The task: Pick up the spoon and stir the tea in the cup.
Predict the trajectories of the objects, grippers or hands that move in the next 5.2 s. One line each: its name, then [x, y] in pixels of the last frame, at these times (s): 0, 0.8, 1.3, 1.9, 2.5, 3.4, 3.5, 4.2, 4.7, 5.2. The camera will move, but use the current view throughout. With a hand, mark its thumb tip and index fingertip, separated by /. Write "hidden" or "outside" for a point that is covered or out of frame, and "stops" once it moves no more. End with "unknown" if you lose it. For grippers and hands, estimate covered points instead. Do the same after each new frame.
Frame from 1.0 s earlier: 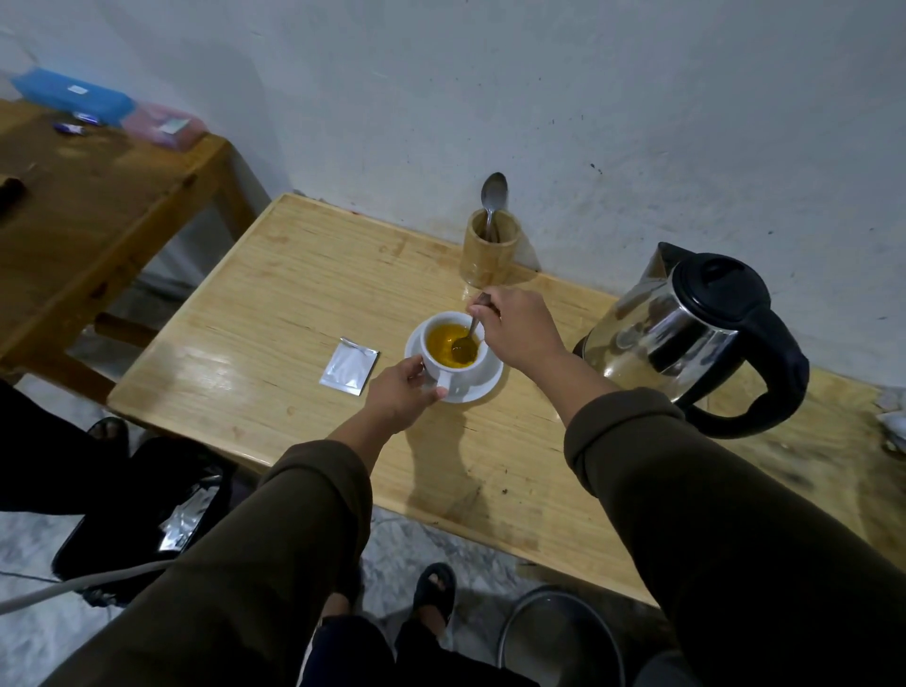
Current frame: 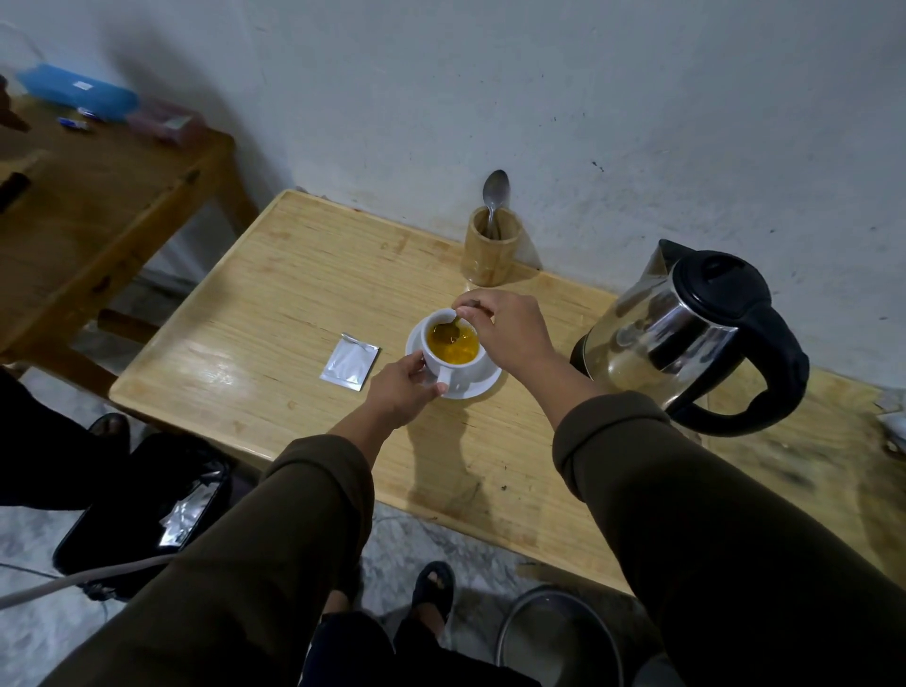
metal teaspoon: [454, 322] [455, 333] [449, 325] [450, 322] [458, 321] [481, 331] [490, 339] [525, 418] [514, 412] [513, 412]
left hand: [446, 385]/[431, 354] [446, 385]/[435, 359] [447, 385]/[433, 358] [445, 385]/[434, 358] [444, 384]/[435, 357] [441, 380]/[433, 364] [440, 382]/[433, 366] [430, 395]/[435, 378] stops
right hand: [464, 306]/[455, 309] [459, 306]/[456, 312] [454, 308]/[449, 312] [457, 306]/[450, 312] [455, 304]/[448, 308] [498, 318]/[493, 319] [520, 327]/[516, 329] [503, 448]/[513, 444] [500, 458]/[511, 454] [511, 449]/[526, 451]

